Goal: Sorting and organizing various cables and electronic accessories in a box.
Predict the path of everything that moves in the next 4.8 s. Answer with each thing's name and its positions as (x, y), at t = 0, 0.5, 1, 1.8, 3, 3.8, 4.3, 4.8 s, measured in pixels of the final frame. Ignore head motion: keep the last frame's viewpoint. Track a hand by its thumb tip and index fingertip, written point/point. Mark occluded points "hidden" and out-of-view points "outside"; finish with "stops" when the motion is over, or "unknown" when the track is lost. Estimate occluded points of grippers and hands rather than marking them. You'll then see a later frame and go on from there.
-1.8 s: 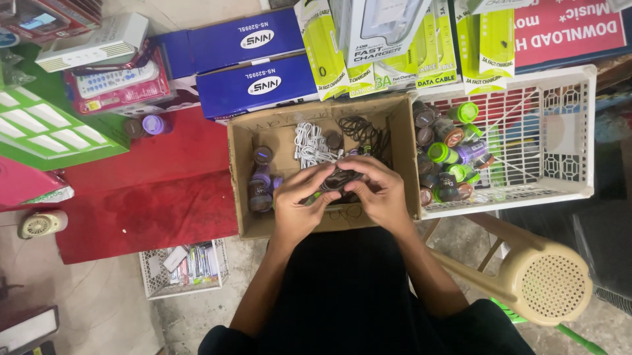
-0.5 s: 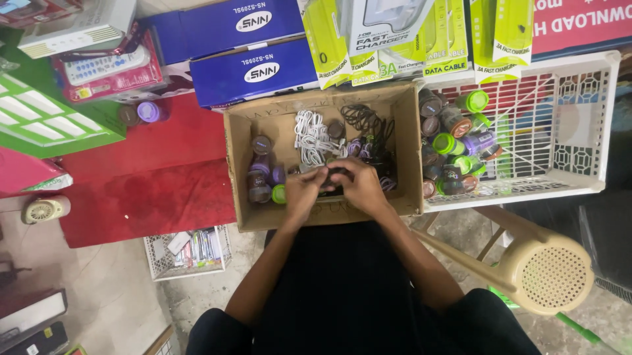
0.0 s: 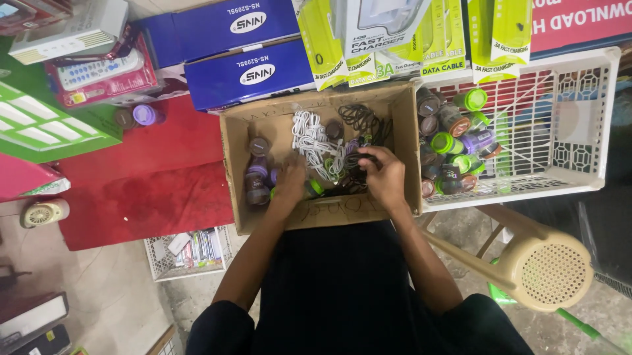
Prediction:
coiled black cable: (363, 162) (348, 159) (361, 150) (349, 159) (337, 173) (324, 149) (291, 136) (292, 144)
small smoky clear jar: hidden (312, 163) (310, 168) (311, 167) (325, 204) hidden hidden hidden
left hand: (297, 179)/(300, 161) (320, 177)/(313, 147) (306, 178)/(311, 155) (319, 180)/(318, 155) (324, 166)/(340, 189) (334, 157)/(318, 160) (296, 142)/(291, 155) (296, 148)/(290, 157)
right hand: (360, 161)/(359, 150) (350, 160)/(351, 148) (362, 152)/(366, 140) (351, 160)/(350, 147) (340, 175)/(329, 158) (333, 159)/(312, 161) (353, 148)/(346, 145) (329, 161)/(330, 163)

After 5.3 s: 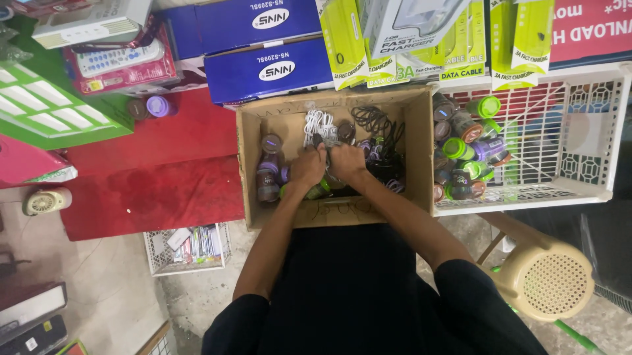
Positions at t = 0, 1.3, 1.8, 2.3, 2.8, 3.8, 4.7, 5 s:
coiled black cable: (319, 144) (308, 137) (306, 136) (314, 141) (333, 159) (347, 162) (349, 170) (347, 170)
left hand: (325, 147)/(319, 162) (305, 135)/(318, 140) (306, 139)/(325, 146) (307, 146)/(326, 152) (318, 156)/(330, 181) (343, 163)/(345, 150) (332, 165)/(345, 164) (330, 166)/(333, 165)
right hand: (335, 162)/(337, 158) (333, 164)/(332, 162) (353, 169)/(347, 174) (348, 176)/(333, 171) (361, 155)/(358, 145) (356, 159)/(358, 149) (351, 177)/(357, 154) (348, 182)/(358, 161)

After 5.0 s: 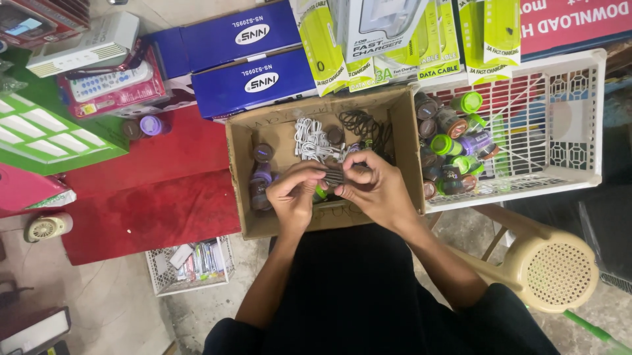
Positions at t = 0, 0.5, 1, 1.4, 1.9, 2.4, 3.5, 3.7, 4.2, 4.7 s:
coiled black cable: (335, 177) (346, 184) (352, 184) (337, 177) (321, 169) (335, 162) (337, 191) (322, 172) (334, 172) (328, 165)
left hand: (317, 174)/(321, 172) (326, 179)/(327, 170) (331, 181)/(339, 177) (317, 171)/(321, 162) (305, 166)/(313, 166) (336, 179)/(327, 149) (335, 204)/(346, 184) (320, 196)/(331, 164) (328, 176)/(332, 159) (328, 176)/(313, 149)
right hand: (337, 189)/(345, 168) (339, 188)/(346, 173) (339, 190)/(344, 172) (333, 179)/(337, 161) (327, 188)/(337, 164) (343, 163)/(353, 145) (358, 174)/(360, 163) (360, 173)/(353, 154) (345, 171)/(340, 152) (340, 176)/(336, 154)

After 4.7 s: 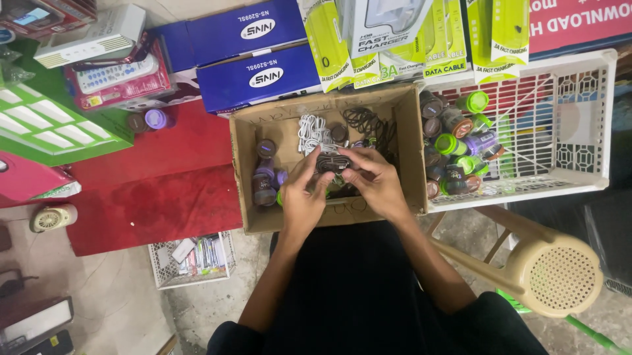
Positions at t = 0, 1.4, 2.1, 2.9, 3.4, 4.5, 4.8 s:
coiled black cable: (333, 163) (347, 162) (370, 163) (366, 164) (358, 165) hidden hidden
small smoky clear jar: hidden hidden (327, 177) (323, 172) (320, 165) (310, 165) (312, 171)
round brown jar lid: (339, 132) (339, 132) (339, 132) (339, 132) (339, 132) (323, 146) (312, 164)
left hand: (333, 173)/(318, 146) (318, 163)/(314, 146) (326, 186)/(324, 165) (333, 179)/(319, 159) (305, 162)/(306, 153) (294, 163)/(298, 155) (300, 162)/(301, 154)
right hand: (344, 174)/(341, 151) (343, 169)/(349, 153) (366, 169)/(372, 157) (364, 169)/(369, 158) (359, 170)/(367, 156) (328, 150)/(334, 145) (318, 179)/(322, 167)

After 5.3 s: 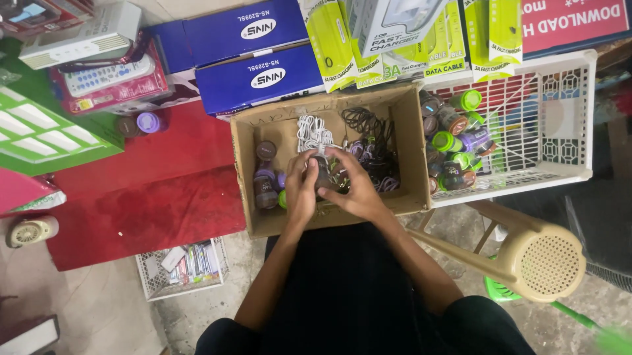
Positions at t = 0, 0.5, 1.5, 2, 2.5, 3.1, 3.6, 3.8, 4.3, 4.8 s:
small smoky clear jar: (320, 174) (323, 184) (487, 142) (497, 151) stops
round brown jar lid: (323, 177) (321, 189) (485, 143) (501, 144) stops
small purple jar: hidden hidden (300, 185) (280, 186) (262, 188) (263, 179) (263, 172) (274, 174) (292, 186) (297, 176)
round purple jar lid: hidden hidden hidden hidden hidden hidden (282, 174) (288, 177) (299, 186) (262, 198)
left hand: (312, 160)/(313, 151) (311, 170)/(320, 166) (356, 202)/(356, 194) (298, 193)/(298, 186) (239, 199)/(240, 190) (244, 204)/(248, 197) (259, 191)/(260, 186) (267, 190)/(267, 184) (271, 181)/(263, 173) (309, 172)/(288, 161)
right hand: (321, 192)/(328, 150) (319, 205)/(330, 168) (474, 149)/(490, 131) (356, 153)/(353, 142) (267, 209)/(266, 174) (280, 190)/(265, 168) (288, 173)/(285, 170) (293, 181)/(283, 158) (300, 186)/(304, 175) (335, 172)/(336, 160)

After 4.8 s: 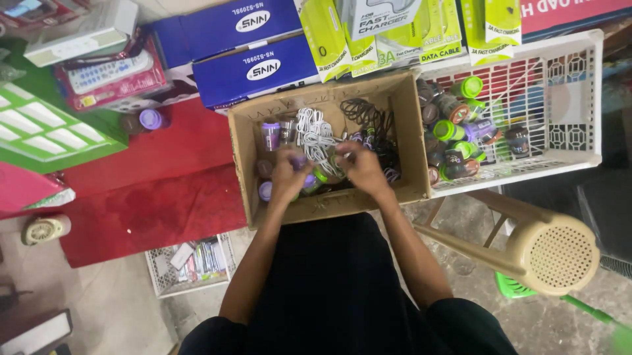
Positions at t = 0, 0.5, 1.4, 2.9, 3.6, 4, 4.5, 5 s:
small purple jar: (297, 162) (292, 175) stops
lavender cable: (357, 138) (348, 136) (327, 131) (319, 138) (311, 153) (318, 159) (325, 164) (302, 143)
left hand: (310, 161)/(290, 151) (314, 163)/(302, 151) (314, 148)/(314, 125) (296, 135)/(299, 116) (284, 133)/(309, 127) (308, 151)/(310, 149) (321, 170)/(321, 159) (295, 140)/(298, 129)
right hand: (336, 160)/(337, 148) (353, 137)/(358, 128) (335, 124)/(331, 116) (326, 147)/(330, 121) (313, 154)/(312, 147) (314, 156)/(312, 147) (316, 151)/(324, 141) (311, 163)/(309, 147)

